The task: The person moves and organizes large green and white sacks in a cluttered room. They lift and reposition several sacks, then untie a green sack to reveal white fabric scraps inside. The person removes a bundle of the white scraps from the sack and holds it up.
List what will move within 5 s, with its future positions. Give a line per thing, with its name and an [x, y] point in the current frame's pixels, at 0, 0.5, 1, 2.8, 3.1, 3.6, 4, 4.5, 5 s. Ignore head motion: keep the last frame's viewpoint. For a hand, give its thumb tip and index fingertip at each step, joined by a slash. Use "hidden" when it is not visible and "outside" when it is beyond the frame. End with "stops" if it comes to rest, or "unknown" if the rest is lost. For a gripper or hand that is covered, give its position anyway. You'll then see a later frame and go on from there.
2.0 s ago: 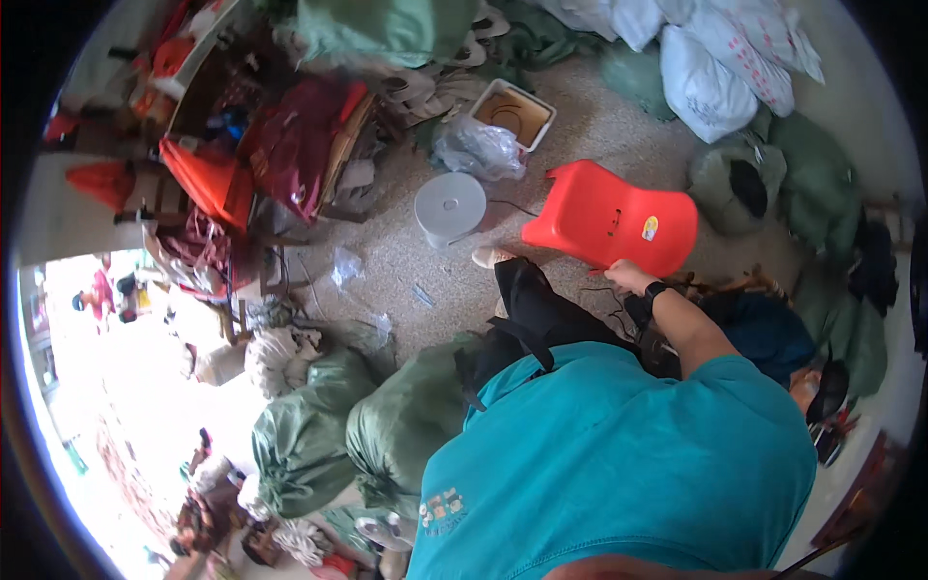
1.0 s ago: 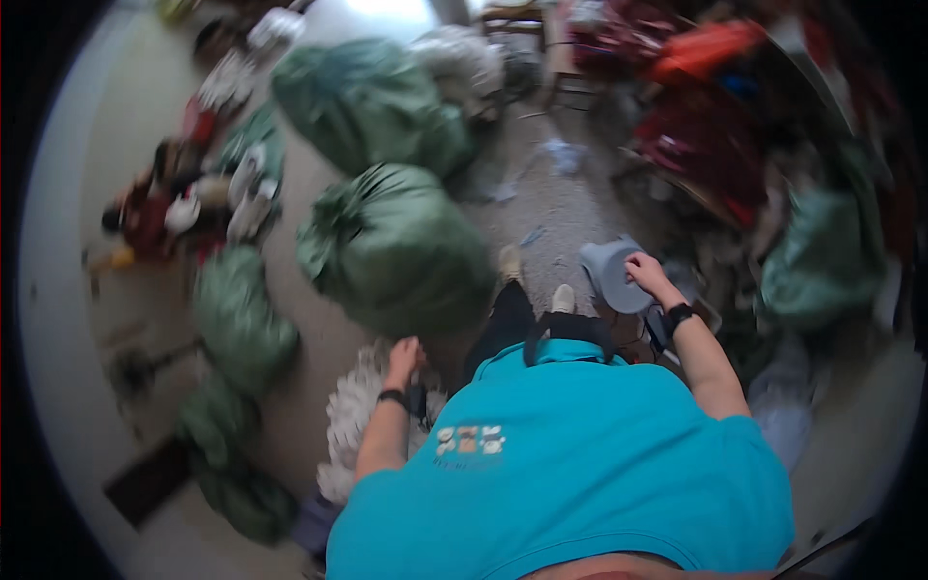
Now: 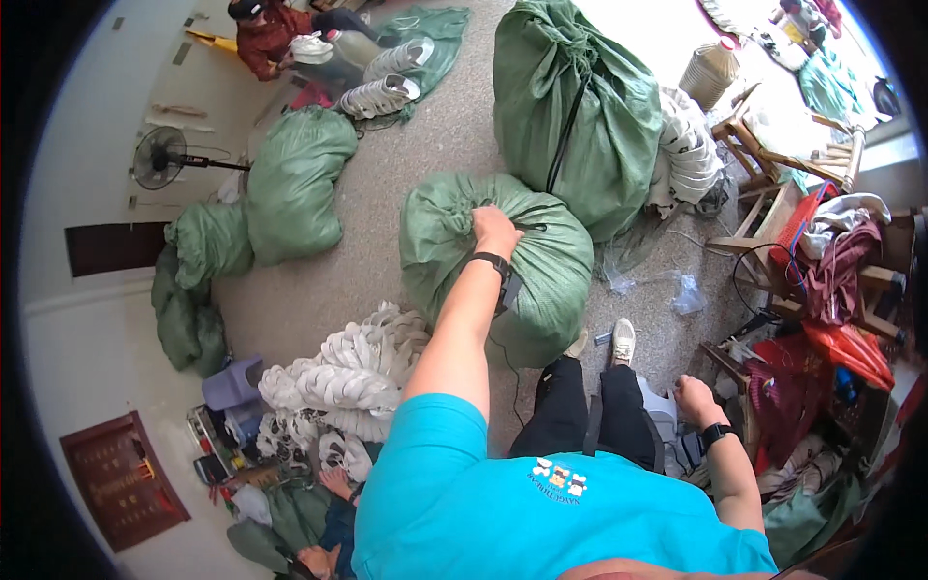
green woven sack of white scraps: [497, 267] [503, 269] [498, 320] [516, 363] [522, 369] stops
black tie strap: [528, 226] [532, 234] [515, 343] [524, 422] [541, 428] [548, 431] [541, 426] [527, 417] [526, 418]
left hand: [520, 231]/[496, 213] [513, 248]/[492, 243] [506, 352]/[489, 348] [512, 460]/[517, 450] [521, 426]/[511, 414] [521, 432]/[514, 429] [528, 454]/[523, 447] [525, 444]/[511, 435] [511, 449]/[509, 439]
right hand: [677, 388]/[680, 388] [706, 380]/[708, 375] [708, 374]/[709, 374] [557, 422]/[559, 415] [582, 428]/[586, 426] [588, 410]/[593, 415] [575, 413]/[571, 400] [544, 420]/[549, 407] [552, 419]/[555, 411]

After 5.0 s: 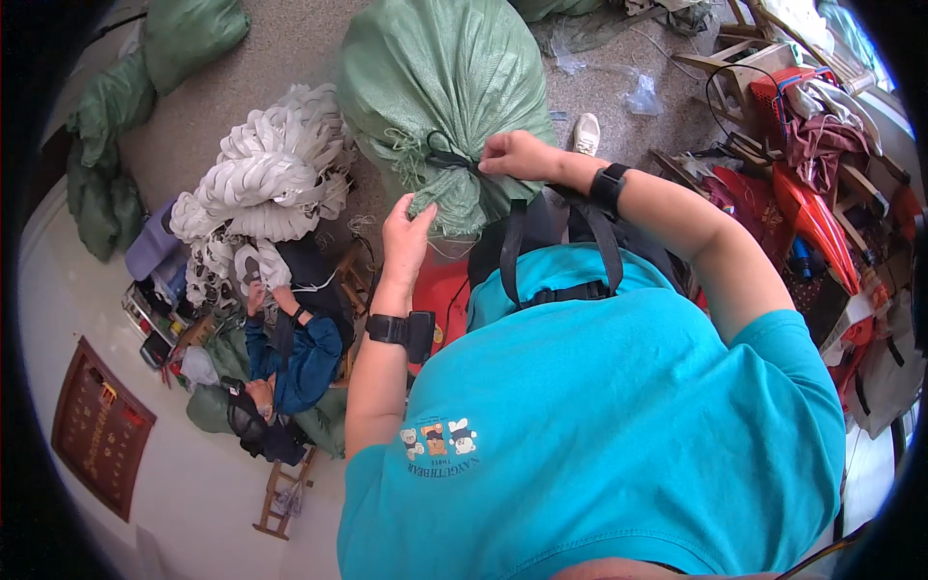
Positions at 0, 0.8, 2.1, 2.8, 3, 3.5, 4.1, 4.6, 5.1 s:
black tie strap: [451, 157] [551, 165] [435, 134] [437, 116] [443, 115] [466, 113] [466, 89] [462, 136] [477, 125]
left hand: [432, 205]/[429, 194] [435, 201]/[433, 190] [405, 178]/[416, 169] [395, 155]/[403, 150] [386, 151]/[390, 151] [390, 130]/[395, 120] [454, 157]/[424, 149] [429, 115]/[430, 118] [424, 123]/[427, 122]
right hand: [484, 169]/[487, 162] [668, 182]/[674, 187] [463, 149]/[464, 136] [458, 122]/[458, 134] [464, 135]/[469, 145] [477, 161]/[485, 162] [487, 148]/[504, 161] [476, 140]/[469, 133] [509, 116]/[500, 107]

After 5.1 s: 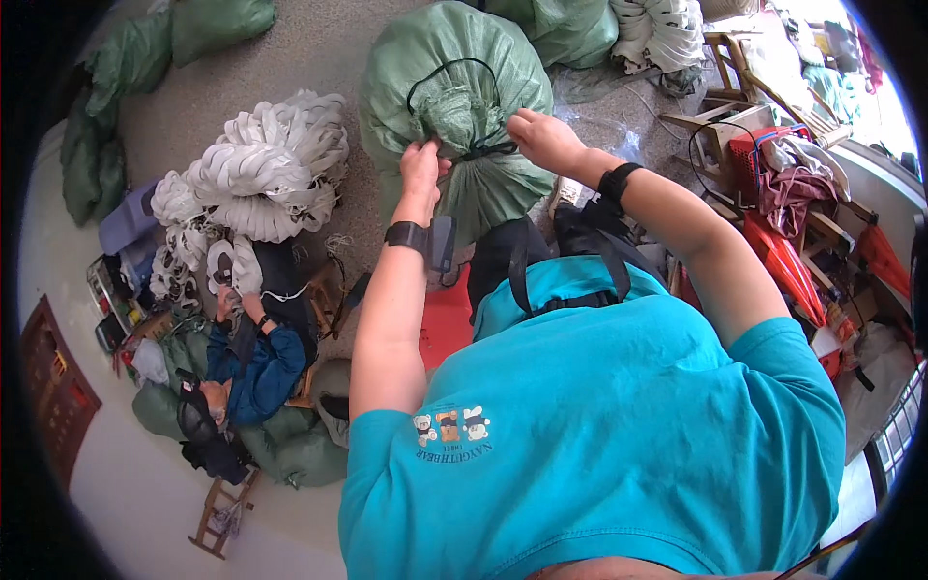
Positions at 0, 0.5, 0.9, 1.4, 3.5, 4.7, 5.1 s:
green woven sack of white scraps: [457, 116] [457, 113] [461, 112] [459, 118] [473, 126] [459, 111] [449, 125]
black tie strap: [486, 148] [477, 156] [468, 158] [521, 152] [689, 98] hidden [608, 112]
left hand: [436, 139]/[438, 140] [445, 143]/[445, 143] [437, 145]/[439, 149] [432, 151]/[438, 151] [513, 178]/[513, 164] [383, 184]/[383, 172] [286, 230]/[295, 223]
right hand: [517, 143]/[511, 133] [503, 162]/[504, 157] [494, 161]/[485, 150] [572, 167]/[575, 175] [869, 133]/[867, 157] [500, 164]/[492, 163] [597, 125]/[604, 133]

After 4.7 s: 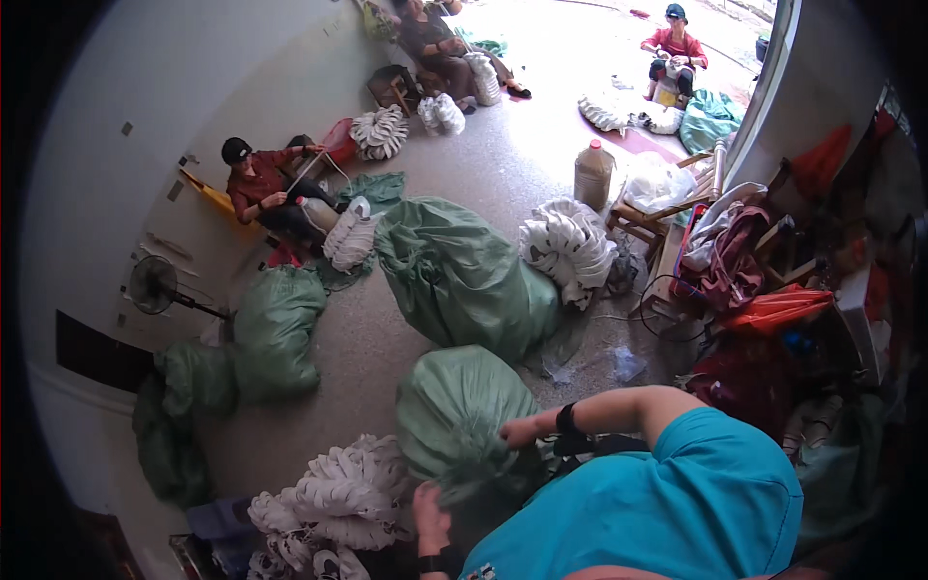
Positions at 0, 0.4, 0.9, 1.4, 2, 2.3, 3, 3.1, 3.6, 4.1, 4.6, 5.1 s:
black tie strap: hidden [549, 376] [549, 380] [549, 384] hidden hidden [566, 385] [561, 385] [541, 383] [523, 381] hidden hidden
left hand: [435, 489]/[434, 482] [377, 527]/[383, 523] [416, 502]/[410, 502] [506, 493]/[493, 486] [492, 478]/[476, 460] [512, 521]/[508, 506] [482, 495]/[472, 493] [486, 479]/[479, 477] [468, 472]/[464, 468] [469, 547]/[464, 543] [494, 481]/[494, 471] [483, 507]/[483, 509]
right hand: [510, 449]/[506, 450] [547, 390]/[555, 390] [553, 365]/[553, 370] [540, 384]/[542, 383] [522, 453]/[512, 447] [544, 413]/[544, 402] [499, 385]/[503, 383] [479, 397]/[479, 393] [473, 395]/[473, 397] [483, 394]/[478, 384] [463, 376]/[461, 377] [479, 384]/[479, 386]

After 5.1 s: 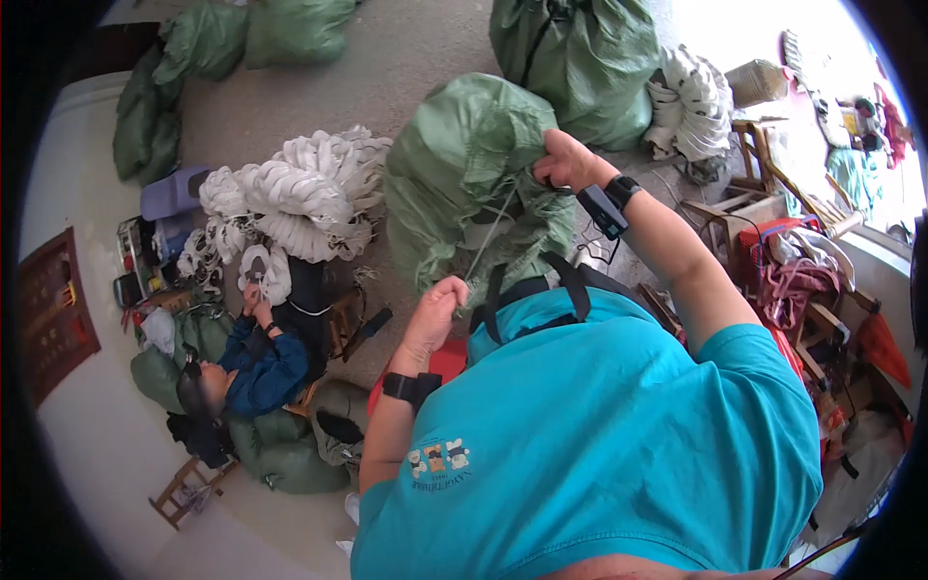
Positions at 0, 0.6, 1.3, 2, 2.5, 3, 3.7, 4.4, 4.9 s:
green woven sack of white scraps: [476, 186] [486, 211] [470, 205] [456, 183] [455, 176] [465, 203] [472, 198] [445, 175] [454, 165]
black tie strap: hidden [611, 179] [581, 115] [544, 52] [539, 84] [581, 179] [570, 131] [558, 91] hidden
left hand: [457, 301]/[458, 305] [447, 350]/[434, 332] [440, 285]/[415, 260] [377, 182]/[372, 192] [389, 224]/[398, 217] [435, 327]/[419, 308] [421, 312]/[424, 310] [331, 205]/[352, 197] [354, 180]/[369, 181]
right hand: [526, 150]/[524, 152] [608, 126]/[607, 131] [553, 173]/[546, 141] [535, 58]/[543, 52] [532, 87]/[532, 71] [570, 270]/[571, 261] [581, 209]/[581, 204] [550, 74]/[544, 85] [536, 59]/[533, 67]

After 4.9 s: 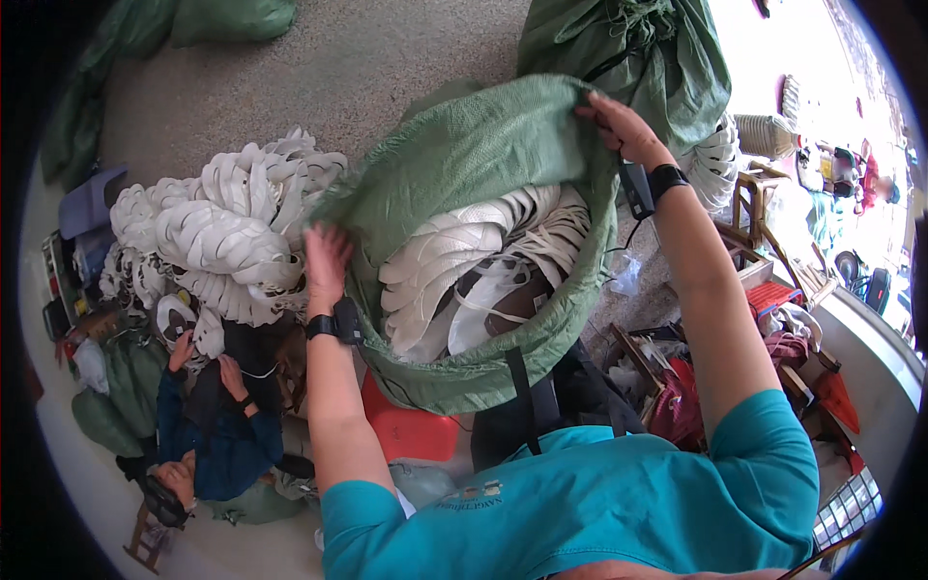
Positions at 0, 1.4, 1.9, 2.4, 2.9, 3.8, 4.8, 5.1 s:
green woven sack of white scraps: [473, 244] [494, 281] [487, 268] [479, 247] [478, 240] [560, 296] stops
black tie strap: hidden [625, 302] [615, 285] hidden hidden [637, 351] [687, 425] [701, 441]
left hand: [309, 230]/[325, 223] [456, 427]/[456, 422] [420, 405]/[422, 395] [431, 357]/[376, 359] [441, 342]/[402, 344] [535, 415]/[529, 387] [606, 376]/[604, 371] [645, 369]/[639, 362]
right hand: [597, 99]/[584, 103] [617, 341]/[606, 334] [613, 240]/[597, 254] [604, 209]/[591, 226] [577, 207]/[572, 217] [658, 325]/[642, 316] [742, 450]/[745, 445] [739, 476]/[743, 469]

